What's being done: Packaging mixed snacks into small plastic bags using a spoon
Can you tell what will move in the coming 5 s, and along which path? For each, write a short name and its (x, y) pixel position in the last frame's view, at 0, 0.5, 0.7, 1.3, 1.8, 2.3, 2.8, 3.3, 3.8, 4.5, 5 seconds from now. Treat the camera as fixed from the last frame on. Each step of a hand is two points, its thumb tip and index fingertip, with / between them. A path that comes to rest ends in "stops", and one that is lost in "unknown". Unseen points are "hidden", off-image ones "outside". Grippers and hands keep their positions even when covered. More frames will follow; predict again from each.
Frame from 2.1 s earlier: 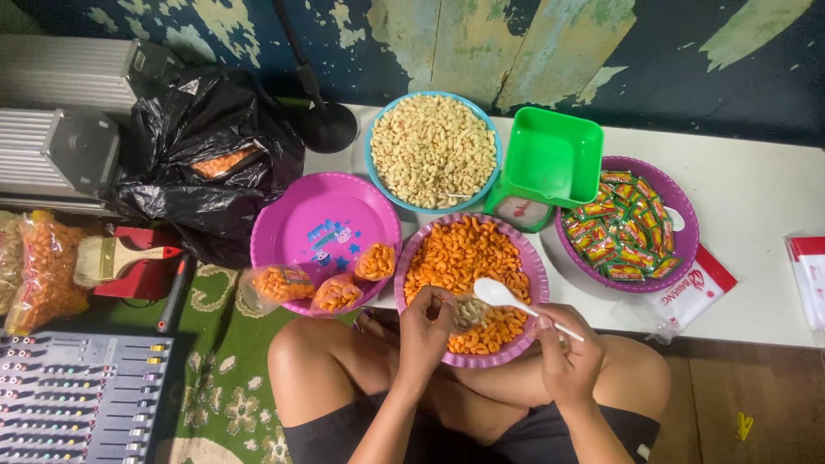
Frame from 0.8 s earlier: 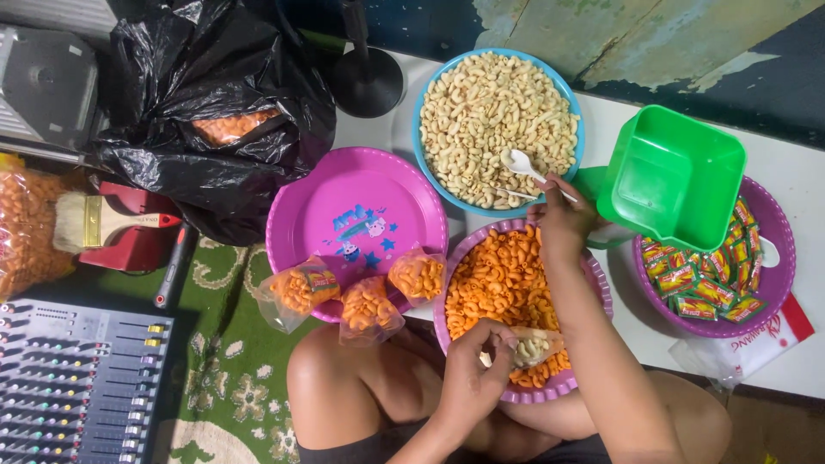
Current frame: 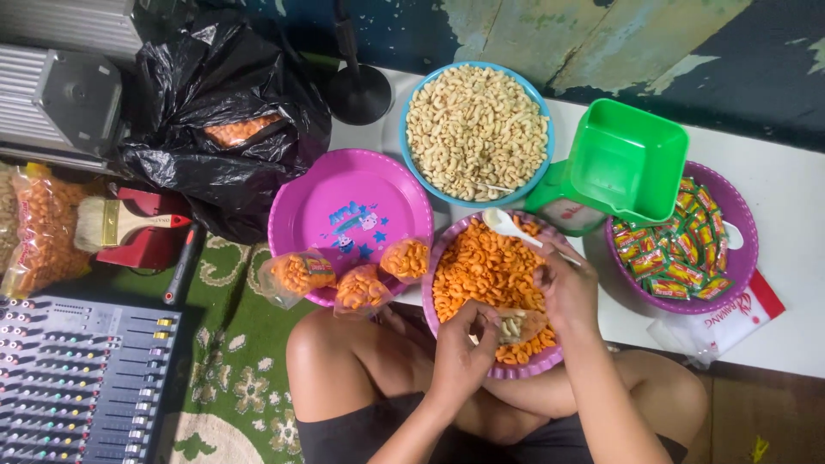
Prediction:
white plastic spoon: (525, 237) (547, 330) (549, 340) (541, 347) (536, 336) (564, 262) (513, 185) (505, 181) (511, 188) (552, 318) (540, 336)
small clear bag of pale snacks: (514, 326) (519, 340) (518, 343) (521, 342) (516, 341) (510, 329) (518, 321) (511, 313) (513, 314) (519, 335) (524, 347)
left hand: (491, 323)/(497, 325) (504, 329)/(509, 330) (502, 330)/(508, 330) (500, 333)/(507, 333) (496, 332)/(505, 332) (486, 323)/(493, 321) (494, 317)/(499, 319) (489, 308)/(493, 311) (486, 310)/(494, 310) (495, 320)/(502, 323) (506, 334)/(510, 338)
right hand: (541, 248)/(541, 237) (583, 373)/(577, 350) (592, 385)/(582, 371) (579, 385)/(570, 375) (570, 365)/(558, 354) (591, 287)/(586, 271) (521, 187)/(518, 179) (513, 180)/(512, 172) (525, 191)/(524, 181) (591, 359)/(582, 337) (583, 386)/(573, 370)

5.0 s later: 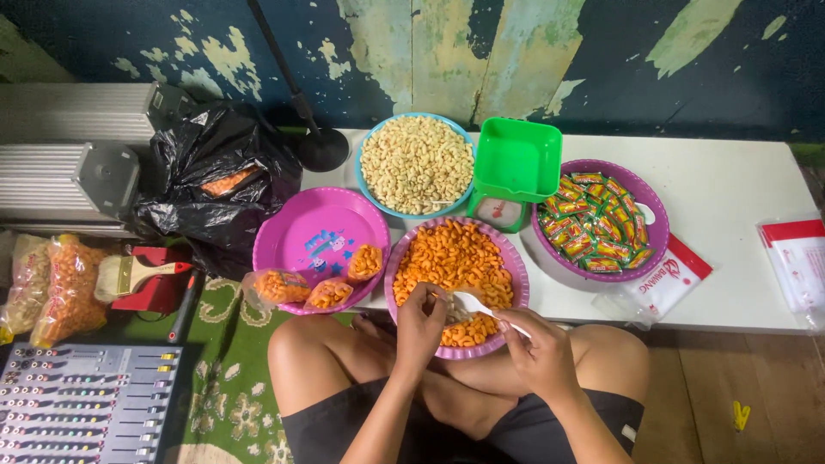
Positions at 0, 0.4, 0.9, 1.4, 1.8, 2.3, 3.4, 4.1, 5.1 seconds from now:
white plastic spoon: (490, 313) (488, 313) (483, 315) (488, 314) (505, 300) (495, 290) stops
small clear bag of pale snacks: (459, 307) (455, 309) (453, 303) (454, 301) (455, 302) (454, 311) (487, 403) (483, 398) (475, 394)
left hand: (443, 299)/(446, 301) (439, 298)/(444, 301) (437, 299)/(443, 299) (439, 297)/(443, 298) (437, 302)/(442, 297) (442, 309)/(445, 304) (481, 372)/(485, 373) (479, 371)/(479, 365) (476, 359)/(474, 356)
right hand: (506, 325)/(495, 314) (501, 318)/(489, 310) (488, 311)/(479, 307) (492, 303)/(481, 301) (516, 304)/(508, 294) (467, 313)/(460, 294) (497, 355)/(492, 368) (493, 366)/(493, 369) (485, 357)/(479, 359)

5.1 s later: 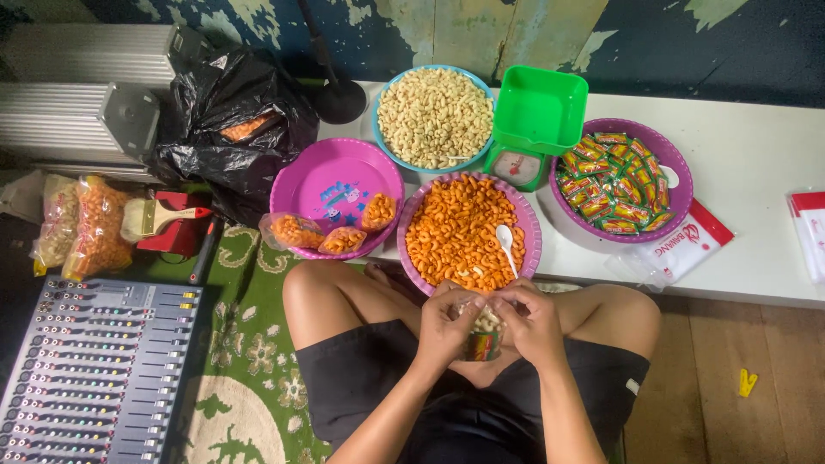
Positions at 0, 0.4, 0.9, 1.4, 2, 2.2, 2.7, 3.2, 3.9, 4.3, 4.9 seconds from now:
white plastic spoon: (509, 250) (509, 250) (509, 250) (509, 250) (511, 255) (514, 254) (502, 205) (471, 161) (473, 163) (497, 217) (488, 260)
small clear bag of pale snacks: (482, 331) (473, 294) (472, 265) (470, 257) (477, 256) (477, 253) (466, 244) (455, 228) (457, 228) (460, 241) (462, 247)
left hand: (485, 298)/(483, 296) (470, 271)/(469, 267) (474, 246)/(471, 242) (464, 251)/(455, 234) (460, 266)/(463, 257) (462, 260)/(461, 256) (448, 244)/(447, 244) (439, 231)/(441, 231) (439, 228)/(438, 230) (441, 237)/(440, 237) (442, 238)/(441, 243)
right hand: (494, 298)/(489, 300) (481, 269)/(478, 270) (481, 247)/(477, 244) (483, 265)/(476, 241) (505, 264)/(520, 264) (516, 258)/(526, 262) (500, 205)/(499, 198) (469, 161)/(464, 169) (471, 159)/(469, 159) (502, 215)/(496, 208) (506, 268)/(488, 244)

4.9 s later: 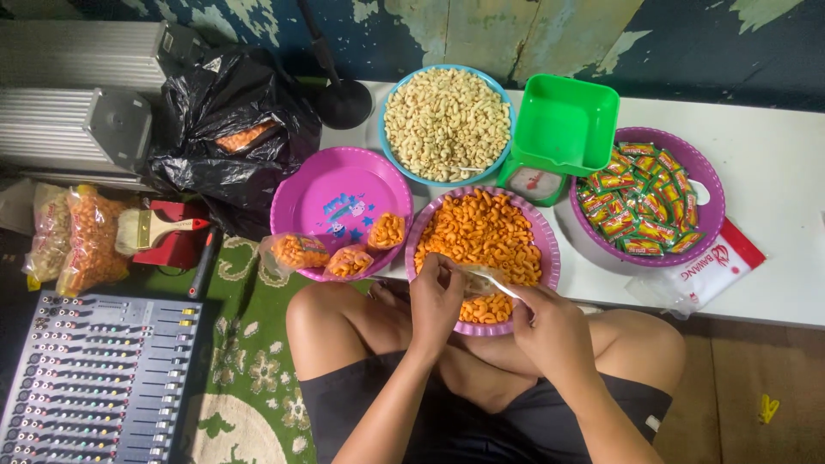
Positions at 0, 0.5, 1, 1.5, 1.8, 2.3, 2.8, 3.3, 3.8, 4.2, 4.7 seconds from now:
white plastic spoon: (501, 286) (493, 281) (485, 273) (493, 182) (483, 156) (480, 154) (491, 193) (510, 283) (503, 282) (530, 233) (481, 161)
small clear bag of pale snacks: (477, 284) (475, 282) (473, 275) (469, 266) (463, 257) (461, 257) (466, 266) (473, 277) (476, 281) (471, 274) (468, 265)
left hand: (455, 273)/(453, 278) (457, 273)/(455, 279) (452, 268)/(453, 272) (445, 262)/(445, 268) (441, 253)/(439, 259) (441, 250)/(439, 255) (446, 258)/(443, 265) (449, 271)/(449, 271) (455, 277)/(455, 274) (447, 268)/(447, 272) (446, 260)/(447, 264)
right hand: (524, 306)/(505, 280) (498, 286)/(489, 276) (492, 278)/(484, 273) (499, 185)/(501, 178) (486, 156)/(485, 154) (490, 155)/(489, 152) (504, 194)/(505, 189) (519, 293)/(514, 282) (512, 289)/(499, 286) (541, 243)/(540, 232) (486, 166)/(481, 163)

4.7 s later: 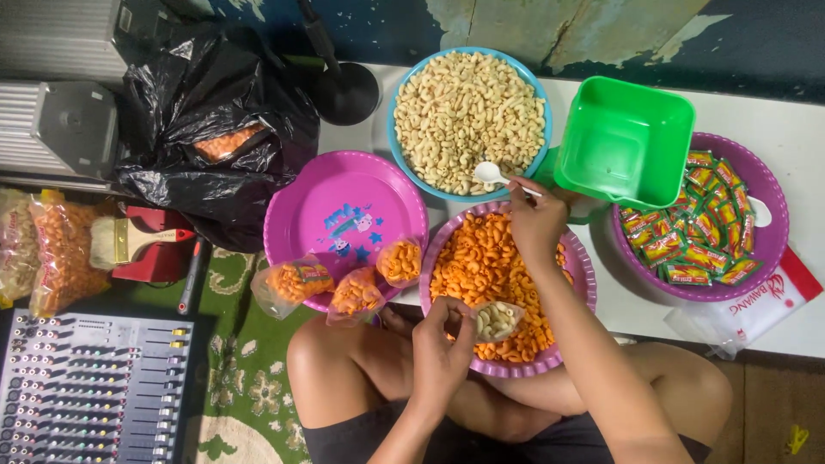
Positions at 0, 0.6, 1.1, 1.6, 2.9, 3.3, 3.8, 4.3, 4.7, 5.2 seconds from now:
white plastic spoon: (509, 182) (496, 175) (493, 168) (507, 208) (556, 304) (535, 313) (535, 295) stops
small clear bag of pale snacks: (495, 321) (489, 314) (488, 316) (490, 316) (500, 340) (516, 359) (519, 412) (536, 458) outside outside
left hand: (468, 313)/(469, 318) (463, 305)/(463, 310) (462, 308)/(463, 311) (464, 305)/(462, 314) (481, 331)/(478, 328) (500, 350)/(496, 348) (513, 412)/(498, 377) (530, 419)/(535, 413) (536, 435)/(540, 426) (533, 432)/(542, 428)
right hand: (514, 186)/(508, 180) (495, 175)/(494, 165) (495, 166)/(494, 159) (513, 209)/(512, 202) (595, 350)/(589, 342) (577, 358)/(588, 345) (537, 386)/(530, 387) (547, 434)/(539, 407) (562, 431)/(561, 448) (564, 435)/(563, 449)

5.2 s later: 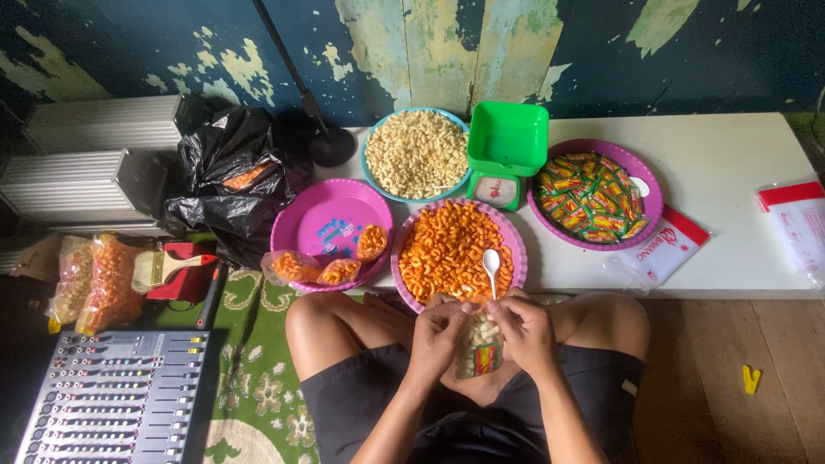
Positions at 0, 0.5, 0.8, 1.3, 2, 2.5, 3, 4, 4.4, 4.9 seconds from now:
white plastic spoon: (492, 273) (492, 273) (492, 273) (492, 273) (492, 273) (492, 273) (498, 286) (465, 206) (451, 175) (443, 167)
small clear bag of pale snacks: (481, 345) (476, 344) (474, 329) (463, 283) (458, 273) (458, 269) (465, 269) (462, 261) (458, 255) (456, 251)
left hand: (469, 305)/(478, 308) (468, 303)/(462, 331) (465, 297)/(464, 304) (453, 266)/(453, 268) (458, 279)/(452, 260) (447, 268)/(443, 263) (450, 276)/(451, 271) (444, 263)/(443, 264) (445, 260)/(444, 258) (441, 256)/(442, 250)
right hand: (491, 304)/(497, 323) (481, 310)/(478, 317) (478, 294)/(482, 314) (466, 263)/(462, 265) (474, 273)/(466, 258) (477, 282)/(474, 281) (489, 279)/(501, 280) (469, 207)/(464, 199) (452, 174)/(447, 169) (442, 167)/(439, 161)

